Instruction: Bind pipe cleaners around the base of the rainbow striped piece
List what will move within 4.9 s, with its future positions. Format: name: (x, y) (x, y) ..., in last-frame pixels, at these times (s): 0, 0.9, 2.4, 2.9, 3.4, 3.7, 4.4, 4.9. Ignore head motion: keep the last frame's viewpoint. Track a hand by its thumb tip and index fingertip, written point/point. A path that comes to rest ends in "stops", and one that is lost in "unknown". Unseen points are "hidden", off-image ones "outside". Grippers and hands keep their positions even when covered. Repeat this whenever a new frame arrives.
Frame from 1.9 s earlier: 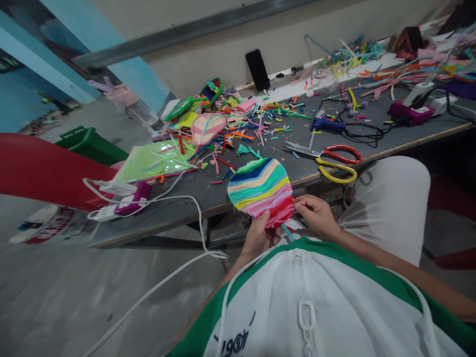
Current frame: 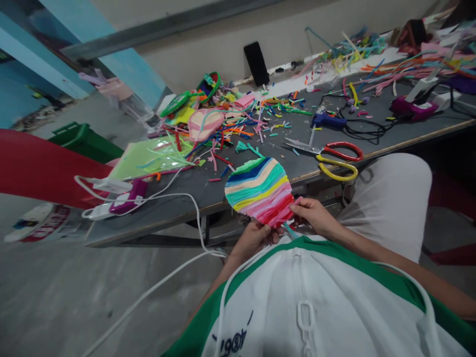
rainbow striped pipe cleaner piece: (260, 190) (263, 188) (261, 187) (223, 208) (265, 189) (266, 191) (263, 190) (257, 189)
left hand: (272, 227)/(278, 226) (285, 218)/(286, 226) (285, 220)/(286, 221) unknown
right hand: (291, 206)/(292, 212) (298, 202)/(301, 203) (298, 202)/(296, 207) (273, 238)/(268, 184) (285, 185)/(291, 165) (287, 188)/(292, 171) (285, 223)/(282, 224) (289, 218)/(280, 216)

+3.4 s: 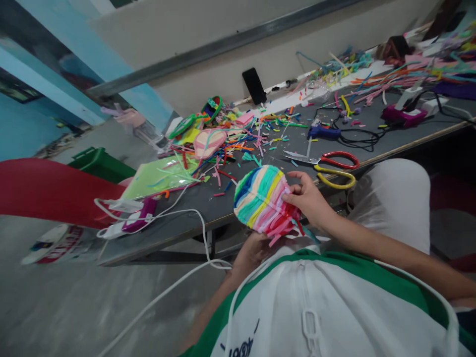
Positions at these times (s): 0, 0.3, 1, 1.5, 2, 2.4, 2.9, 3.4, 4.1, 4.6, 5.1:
rainbow striped pipe cleaner piece: (266, 201) (268, 204) (264, 202) (258, 202) (259, 201) (255, 201) (259, 200) stops
left hand: (278, 227)/(282, 223) (263, 222)/(270, 220) (267, 220)/(274, 215) (264, 221)/(269, 213) (265, 221)/(272, 215) (265, 222)/(269, 215) (272, 225)/(275, 222) (269, 224)/(273, 221) (270, 224)/(274, 217) (269, 225)/(274, 225) (271, 226)/(277, 224)
right hand: (284, 197)/(288, 177) (287, 199)/(291, 182) (287, 234)/(284, 235) (290, 229)/(281, 227) (289, 232)/(287, 234) (295, 225)/(293, 226) (296, 225)/(296, 229) (300, 224)/(294, 230) (289, 227)/(293, 230) stops

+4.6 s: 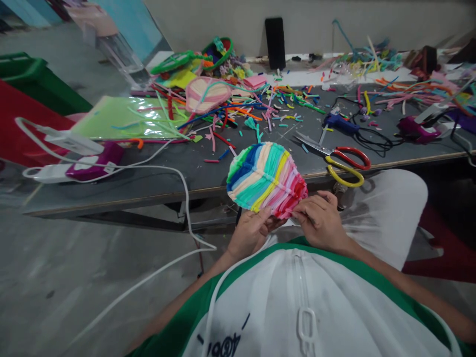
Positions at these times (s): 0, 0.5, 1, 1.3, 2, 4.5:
left hand: (273, 208)/(277, 209) (274, 209)/(280, 209) (274, 209)/(280, 205) (276, 212)/(281, 203) (280, 214)/(282, 209) (273, 204)/(275, 194)
right hand: (297, 212)/(296, 215) (293, 212)/(294, 216) (292, 215)/(292, 218) (291, 218)/(292, 221) (294, 214)/(296, 219) (292, 212)/(299, 187)

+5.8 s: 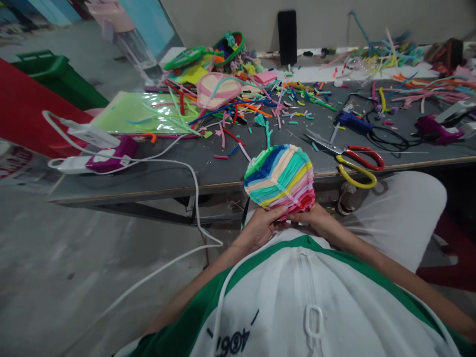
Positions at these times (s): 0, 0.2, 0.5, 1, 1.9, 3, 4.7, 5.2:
rainbow striped pipe cleaner piece: (280, 179) (280, 179) (280, 180) (277, 181) (279, 183) (296, 163) (300, 173) (326, 164)
left hand: (287, 209)/(289, 201) (290, 211)/(291, 206) (289, 213)/(291, 205) (291, 208)/(289, 205) (277, 197)/(278, 187) (297, 194)/(296, 191) (216, 158)/(227, 158) (102, 122)/(120, 114)
right hand: (291, 217)/(290, 211) (293, 217)/(290, 213) (295, 216)/(292, 211) (304, 205)/(299, 201) unknown

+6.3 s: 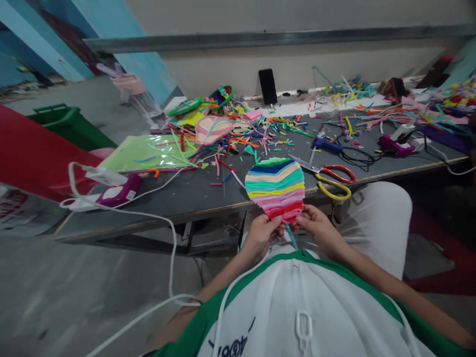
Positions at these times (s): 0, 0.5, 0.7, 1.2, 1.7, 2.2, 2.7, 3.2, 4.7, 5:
right hand: (298, 215)/(297, 207) (293, 218)/(294, 217) (293, 217)/(294, 218) (291, 221)/(291, 216) (290, 219)/(290, 219) (290, 219)/(289, 219) (290, 219)/(288, 220) (289, 223)/(288, 219) (292, 218)/(291, 218) (291, 217)/(291, 218)

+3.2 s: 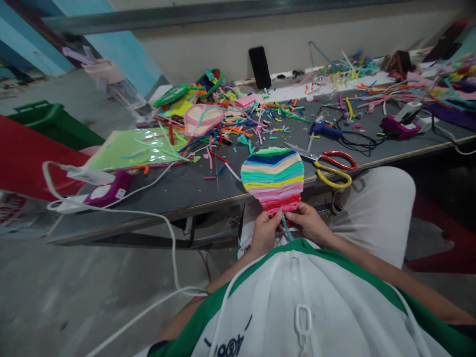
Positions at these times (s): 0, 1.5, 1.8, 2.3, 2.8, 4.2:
right hand: (288, 214)/(286, 210) (290, 209)/(289, 209) (290, 209)/(290, 209) (290, 209)/(288, 210) (292, 215)/(288, 211) (294, 209)/(296, 208)

